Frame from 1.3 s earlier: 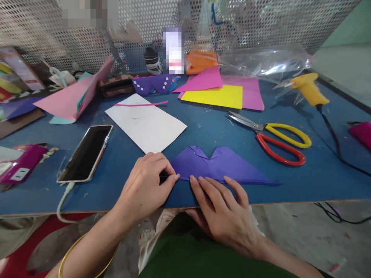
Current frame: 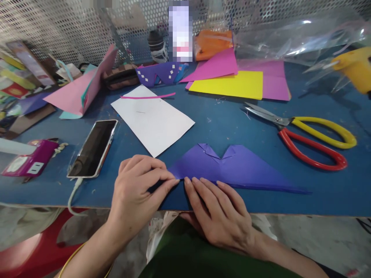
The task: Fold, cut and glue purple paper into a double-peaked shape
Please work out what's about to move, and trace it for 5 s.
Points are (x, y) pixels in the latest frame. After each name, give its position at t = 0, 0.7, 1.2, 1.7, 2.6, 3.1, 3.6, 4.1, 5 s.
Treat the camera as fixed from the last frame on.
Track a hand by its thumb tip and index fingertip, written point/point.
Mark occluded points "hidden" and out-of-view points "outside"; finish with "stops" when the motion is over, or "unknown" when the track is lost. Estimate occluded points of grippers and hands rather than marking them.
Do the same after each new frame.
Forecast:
left hand: (175, 173)/(175, 180) (172, 173)/(170, 181) (176, 172)/(169, 181) (175, 174)/(167, 180) (167, 175)/(163, 182) (165, 172)/(159, 181) (166, 173)/(158, 182) (156, 172)/(155, 182) (158, 176)/(153, 186)
right hand: (182, 213)/(185, 185) (186, 209)/(185, 185) (190, 205)/(183, 184) (179, 213)/(179, 182) (182, 207)/(179, 183) (179, 210)/(179, 184) (167, 218)/(172, 183) (168, 214)/(169, 185) (166, 218)/(166, 185)

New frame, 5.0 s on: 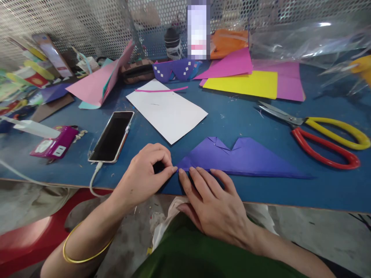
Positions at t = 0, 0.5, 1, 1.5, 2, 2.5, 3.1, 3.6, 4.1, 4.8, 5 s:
left hand: (173, 164)/(168, 172) (174, 165)/(169, 172) (172, 167)/(170, 175) (171, 167)/(165, 175) (166, 169)/(160, 177) (149, 171)/(154, 168) (176, 191)/(176, 171) (185, 195)/(190, 170) (192, 195)/(190, 171) (195, 194)/(198, 171) (197, 194)/(197, 170)
right hand: (181, 202)/(181, 172) (183, 200)/(181, 173) (186, 199)/(182, 175) (188, 198)/(182, 175) (189, 195)/(181, 174) (190, 194)/(182, 173) (190, 195)/(182, 174) (193, 198)/(188, 172) (198, 202)/(194, 173) (204, 196)/(202, 171) (208, 198)/(203, 174)

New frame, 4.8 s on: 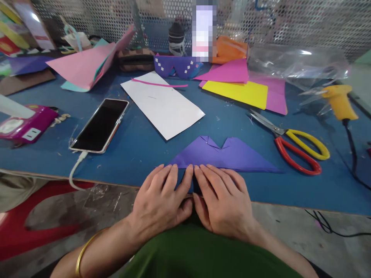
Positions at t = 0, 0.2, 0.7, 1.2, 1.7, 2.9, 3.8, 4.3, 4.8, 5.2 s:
left hand: (186, 191)/(191, 169) (188, 191)/(190, 167) (196, 192)/(203, 171) (196, 190)/(202, 169) (232, 197)/(234, 173) (236, 197)/(239, 169) (238, 197)/(239, 169) (240, 198)/(240, 169) (222, 200)/(227, 172) (218, 199)/(220, 171)
right hand: (195, 193)/(194, 169) (199, 194)/(195, 171) (206, 192)/(205, 171) (235, 187)/(234, 169) (240, 187)/(237, 169) (269, 188)/(273, 167) (259, 194)/(273, 170) (278, 187)/(290, 168) (224, 194)/(227, 170) (219, 193)/(219, 169)

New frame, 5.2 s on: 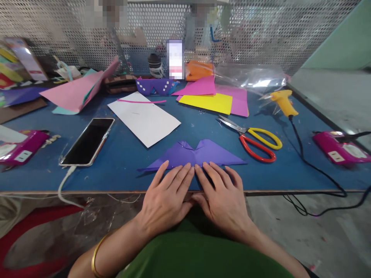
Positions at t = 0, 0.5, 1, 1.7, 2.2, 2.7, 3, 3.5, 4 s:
left hand: (194, 194)/(194, 169) (186, 196)/(182, 169) (171, 195)/(172, 168) (144, 193)/(140, 170) (202, 192)/(200, 167) (205, 192)/(199, 165) (205, 192)/(201, 166) (201, 187)/(201, 167) (202, 190)/(201, 165)
right hand: (196, 189)/(196, 168) (197, 187)/(196, 167) (196, 187)/(196, 167) (196, 188)/(195, 166) (202, 188)/(197, 168) (234, 177)/(230, 162) (241, 177)/(240, 161) (206, 188)/(206, 165) (241, 179)/(244, 160)

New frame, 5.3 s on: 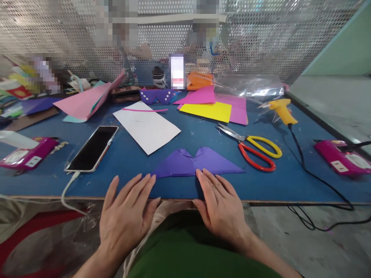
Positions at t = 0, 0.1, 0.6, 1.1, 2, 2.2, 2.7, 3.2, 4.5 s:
purple double-peaked folded paper: (194, 164) (194, 164) (194, 165) (194, 166) (195, 164) (194, 165) (192, 164) (183, 169) (188, 171)
left hand: (154, 197)/(157, 176) (148, 197)/(152, 176) (147, 199)/(138, 178) (178, 202)/(171, 176) (163, 176)/(162, 179) (166, 174)/(163, 173) (169, 175)/(169, 172) (152, 187)/(163, 179) (196, 189)/(205, 185)
right hand: (197, 197)/(198, 174) (197, 197)/(198, 173) (196, 198)/(198, 173) (195, 199)/(197, 175) (197, 174)/(195, 173) (197, 172)/(195, 170) (200, 168)/(196, 171) (215, 183)/(205, 177) (234, 188)/(234, 185)

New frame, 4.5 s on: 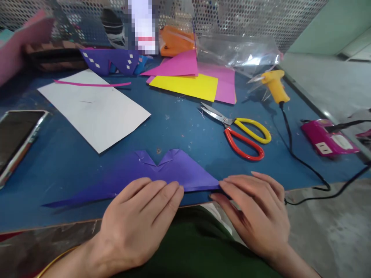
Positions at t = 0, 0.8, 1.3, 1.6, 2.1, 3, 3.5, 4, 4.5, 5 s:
purple double-peaked folded paper: (158, 175) (159, 170) (158, 169) (159, 168) (159, 168) (160, 167) (162, 165) (161, 167) stops
left hand: (166, 203)/(182, 190) (186, 190)/(188, 189) (188, 180)/(187, 186) (185, 179)/(184, 186) (186, 179)/(183, 187) (192, 179)/(190, 186) (191, 177)/(183, 187) (190, 176)/(184, 188) (183, 180)/(181, 188) (182, 179)/(177, 188)
right hand: (217, 189)/(217, 186) (210, 184)/(207, 188) (210, 179)/(208, 185) (208, 178)/(212, 187) (216, 178)/(212, 183) (217, 177)/(217, 185) (219, 176)/(215, 177) (224, 201)/(209, 191) (207, 203)/(199, 192) (200, 205)/(193, 184)

